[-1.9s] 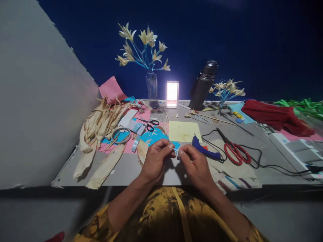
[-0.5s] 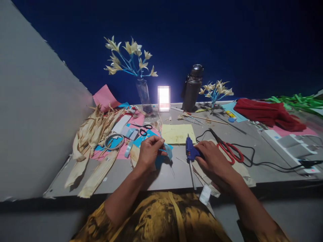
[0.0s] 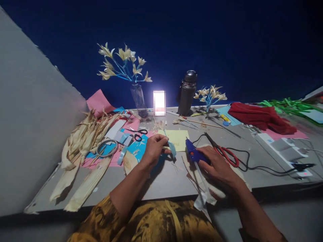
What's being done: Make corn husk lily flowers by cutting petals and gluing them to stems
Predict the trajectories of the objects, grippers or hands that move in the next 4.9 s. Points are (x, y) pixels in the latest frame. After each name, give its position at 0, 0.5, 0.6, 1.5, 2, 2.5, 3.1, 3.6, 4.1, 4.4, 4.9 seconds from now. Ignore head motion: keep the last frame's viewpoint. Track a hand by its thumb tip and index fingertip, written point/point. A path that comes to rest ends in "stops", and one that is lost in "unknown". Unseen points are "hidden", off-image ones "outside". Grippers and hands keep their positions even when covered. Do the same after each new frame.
blue hot glue gun: (194, 153) (187, 160) (187, 159) (186, 160) (186, 163) (187, 156) (180, 153) stops
corn husk lily with blue-wrapped stem: (167, 139) (170, 139) (170, 138) (168, 140) (167, 140) (164, 138) (161, 143) (159, 143) (158, 146) (156, 147) (156, 150)
left hand: (171, 137)/(168, 141) (174, 137)/(171, 141) (173, 137)/(171, 141) (171, 138)/(168, 141) (168, 137)/(166, 140) (166, 138)/(165, 138) (164, 138)/(160, 142) (161, 138)/(158, 143) (159, 140)/(153, 145) (159, 139)/(151, 148) (157, 146)/(152, 149)
right hand: (199, 160)/(194, 152) (195, 168)/(188, 162) (195, 167)/(188, 161) (196, 168)/(191, 165) (196, 171)/(191, 168) (193, 162)/(190, 155) (171, 155)/(172, 159) (170, 153)/(171, 158) (170, 156)/(171, 160) (168, 159)/(168, 162) (169, 160)/(169, 162)

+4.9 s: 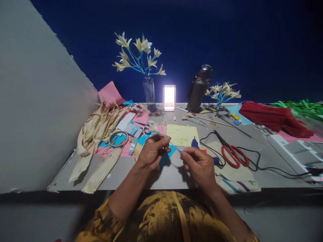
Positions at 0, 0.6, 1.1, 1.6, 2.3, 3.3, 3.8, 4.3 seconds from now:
corn husk lily with blue-wrapped stem: (169, 143) (166, 142) (168, 143) (168, 139) (166, 140) (166, 138) (168, 136) (170, 132)
left hand: (171, 139)/(166, 142) (170, 133)/(161, 140) (170, 139)/(167, 143) (167, 138)/(168, 142) (176, 153)/(173, 155) (173, 145)/(170, 148) (174, 141)/(169, 143) (177, 140)/(173, 142)
right hand: (182, 153)/(181, 155) (177, 154)/(175, 157) (178, 155)/(177, 159) (177, 152)/(176, 155) (175, 153)/(177, 156) (204, 159)/(200, 150) (208, 155)/(205, 148) unknown

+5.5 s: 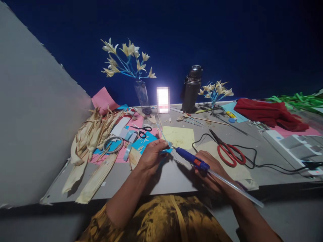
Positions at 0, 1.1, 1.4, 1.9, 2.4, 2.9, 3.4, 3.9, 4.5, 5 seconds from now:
blue hot glue gun: (192, 159) (190, 152) stops
corn husk lily with blue-wrapped stem: (164, 136) (164, 134) (169, 134) (186, 137) (190, 146) (185, 140) (187, 142) (186, 144) (187, 147) (187, 151)
left hand: (170, 144)/(167, 146) (174, 149)/(170, 153) (176, 152)/(172, 154) (179, 159)/(177, 163) (183, 168)/(180, 165) (180, 164)/(175, 162) (177, 164)/(174, 164) (171, 164)/(173, 165) (174, 165)/(172, 166) (174, 174)/(176, 172)
right hand: (195, 170)/(195, 169) (176, 158)/(177, 164) (172, 160)/(172, 166) (183, 146)/(184, 150) (188, 146)/(186, 149) (194, 146)/(193, 149) (194, 147)/(194, 153) (188, 147)/(190, 146) (186, 144)/(186, 147) (189, 146)/(187, 148)

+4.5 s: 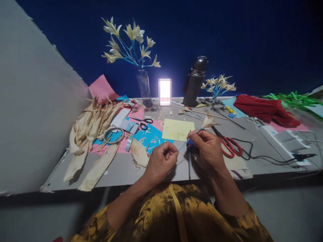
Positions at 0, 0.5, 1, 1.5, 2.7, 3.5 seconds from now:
corn husk lily with blue-wrapped stem: (191, 138) (192, 141) (192, 141) (186, 135) (163, 134) (180, 160)
left hand: (178, 155)/(176, 155) (180, 162)/(181, 160) (181, 157)/(178, 161) (179, 156)/(175, 159) (163, 155)/(159, 158) (169, 179)/(166, 181)
right hand: (191, 134)/(190, 137) (195, 136)/(192, 138) (193, 136)/(191, 139) (197, 133)/(193, 131) (192, 142)/(198, 159) (274, 206)/(269, 198)

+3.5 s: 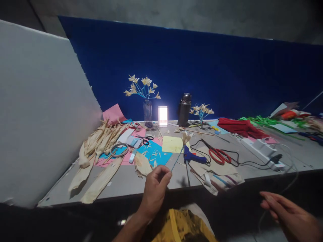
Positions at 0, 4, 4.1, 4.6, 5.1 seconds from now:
corn husk lily with blue-wrapped stem: (179, 156) hidden (168, 130) (170, 130) (169, 134)

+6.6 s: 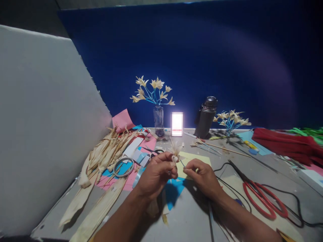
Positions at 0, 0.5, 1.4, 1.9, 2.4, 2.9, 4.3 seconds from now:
corn husk lily with blue-wrapped stem: (182, 162) (179, 163) (180, 164) (177, 168) (176, 170) (178, 168) (182, 157)
left hand: (176, 166)/(174, 162) (167, 149)/(166, 158) (170, 154)/(171, 159) (168, 152)/(169, 154) (171, 160)/(165, 161) (176, 162)/(171, 168) (174, 162)/(174, 159)

